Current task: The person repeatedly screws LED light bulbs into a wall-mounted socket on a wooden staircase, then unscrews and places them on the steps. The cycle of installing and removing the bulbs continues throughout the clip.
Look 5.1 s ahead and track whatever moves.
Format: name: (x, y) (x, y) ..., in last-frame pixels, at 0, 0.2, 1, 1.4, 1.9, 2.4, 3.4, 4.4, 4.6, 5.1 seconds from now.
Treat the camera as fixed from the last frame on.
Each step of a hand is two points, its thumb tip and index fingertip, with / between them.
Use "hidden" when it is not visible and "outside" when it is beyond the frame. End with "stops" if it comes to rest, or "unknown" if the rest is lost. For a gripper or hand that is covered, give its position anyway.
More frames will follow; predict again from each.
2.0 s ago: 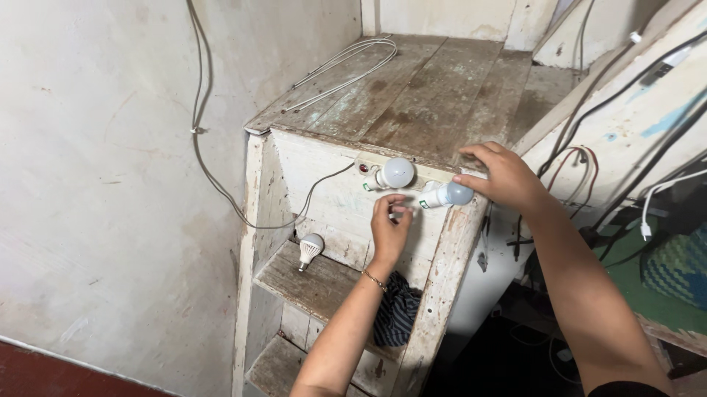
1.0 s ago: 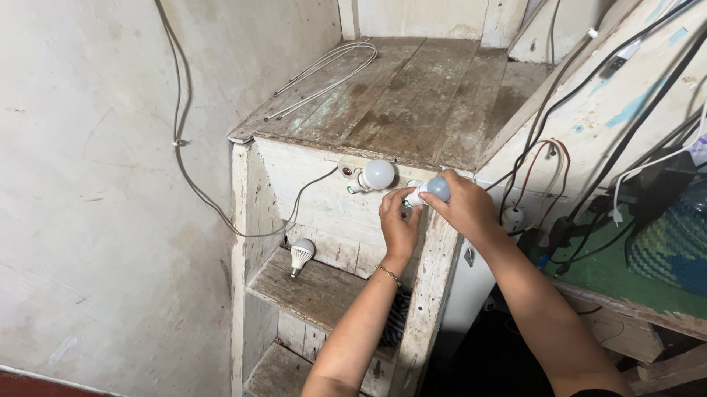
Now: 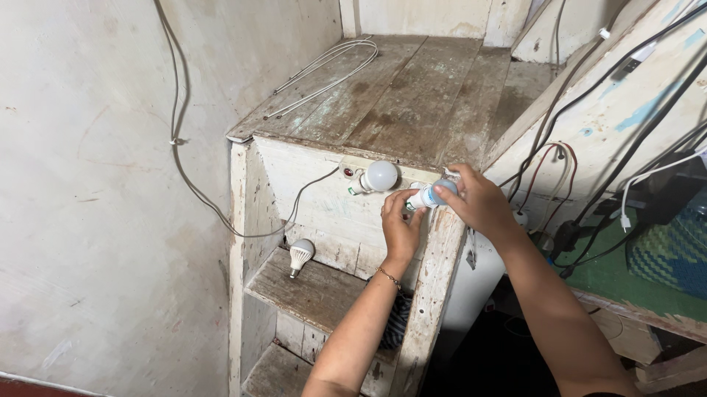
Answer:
right hand: (437, 192)/(451, 173) (431, 194)/(446, 183) (435, 197)/(449, 176) (435, 203)/(441, 182) (431, 199)/(444, 184) (439, 213)/(434, 180) (436, 211)/(435, 184) (436, 210)/(433, 183) (433, 201)/(441, 183) (449, 206)/(436, 185)

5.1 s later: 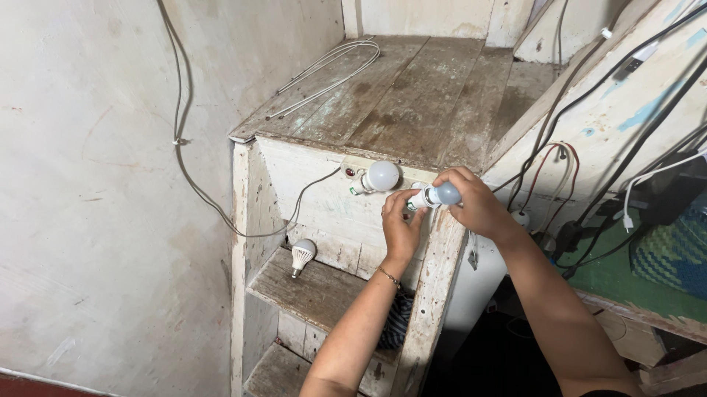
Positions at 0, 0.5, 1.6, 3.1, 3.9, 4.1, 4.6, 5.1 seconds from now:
small blue-grey LED bulb: (445, 194) (447, 190) (456, 188) (345, 270) (346, 270) (346, 269) stops
left hand: (427, 211)/(419, 192) (426, 211)/(419, 192) (424, 211)/(414, 190) (334, 288)/(327, 275) (345, 287)/(336, 276) (344, 287)/(335, 275) (331, 283)/(322, 272) (317, 279)/(303, 270)
right hand: (450, 205)/(437, 184) (435, 198)/(445, 179) (458, 202)/(450, 173) (348, 277)/(343, 259) (352, 278)/(343, 260) (353, 277)/(343, 258) (342, 268)/(334, 248) (322, 261)/(308, 240)

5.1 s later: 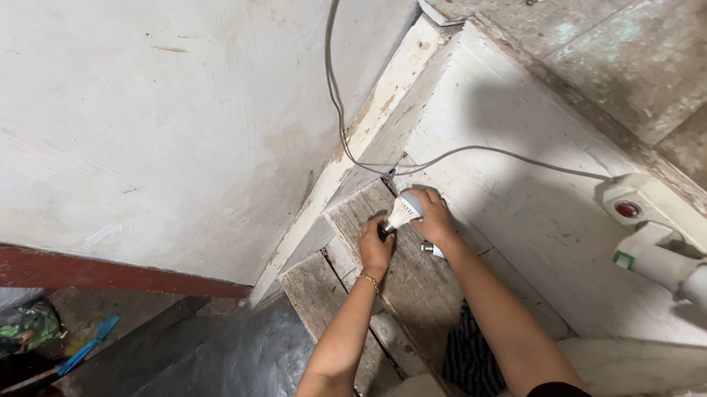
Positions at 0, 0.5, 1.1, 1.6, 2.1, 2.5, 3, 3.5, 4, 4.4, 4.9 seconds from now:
large white ribbed LED bulb: (404, 210) (403, 209) (417, 232) (480, 303) outside outside outside outside outside outside outside
left hand: (393, 236)/(383, 217) (389, 233)/(385, 217) (391, 252)/(389, 232) (423, 304)/(427, 279) outside/(646, 378) outside outside outside outside outside outside
right hand: (411, 223)/(409, 189) (407, 224)/(407, 187) (415, 245)/(426, 202) (470, 311)/(497, 255) outside outside outside outside outside outside outside

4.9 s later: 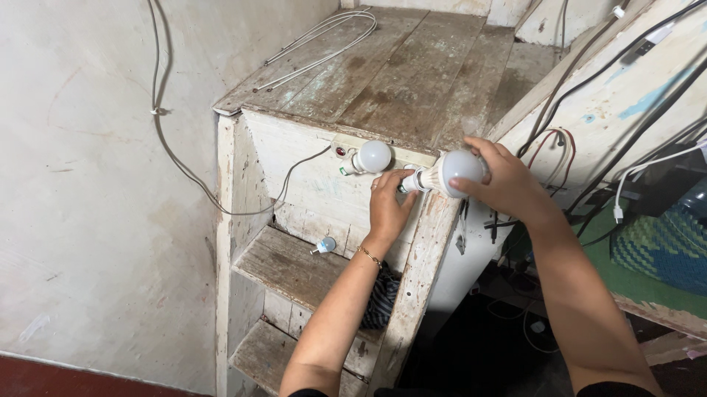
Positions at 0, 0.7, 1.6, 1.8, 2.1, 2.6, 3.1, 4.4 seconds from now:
right hand: (453, 185)/(468, 143) (454, 190)/(463, 146) (457, 197)/(460, 148) (450, 182)/(473, 160) (451, 192)/(461, 144) (447, 188)/(469, 154) (448, 184)/(471, 156) (455, 205)/(460, 143)

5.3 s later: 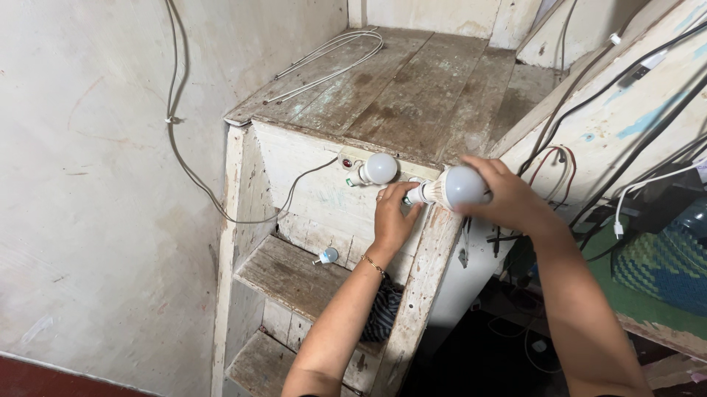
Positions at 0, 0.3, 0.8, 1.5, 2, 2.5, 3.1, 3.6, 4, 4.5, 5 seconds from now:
large white ribbed LED bulb: (457, 187) (454, 188) (455, 186) (456, 186) (454, 185) (454, 187) (453, 186) (443, 190) stops
left hand: (421, 205)/(416, 185) (421, 206)/(416, 185) (421, 206)/(416, 185) (420, 206)/(415, 186) (419, 206)/(415, 186) (419, 206)/(414, 186) (419, 205)/(414, 185) (417, 205)/(411, 184) (407, 205)/(400, 185) (373, 202)/(366, 186) (367, 201)/(363, 198)
right hand: (457, 210)/(466, 159) (454, 211)/(460, 168) (455, 198)/(469, 160) (451, 192)/(469, 163) (448, 198)/(464, 168) (448, 215)/(455, 160) (442, 208)/(459, 164) (486, 169)/(482, 152) (467, 152)/(465, 149) (405, 166)/(395, 152) (377, 189)/(363, 177)

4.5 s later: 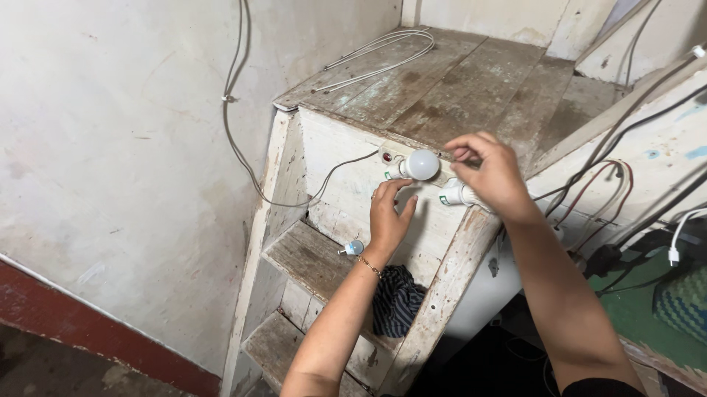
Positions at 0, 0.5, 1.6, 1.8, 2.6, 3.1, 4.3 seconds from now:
left hand: (416, 198)/(411, 182) (410, 196)/(406, 193) (402, 188)/(397, 167) stops
right hand: (454, 165)/(447, 151) (423, 185)/(411, 171) (410, 169)/(428, 156) (411, 171)/(428, 156) (413, 164)/(436, 157) (417, 190)/(424, 146) (415, 167)/(433, 156)

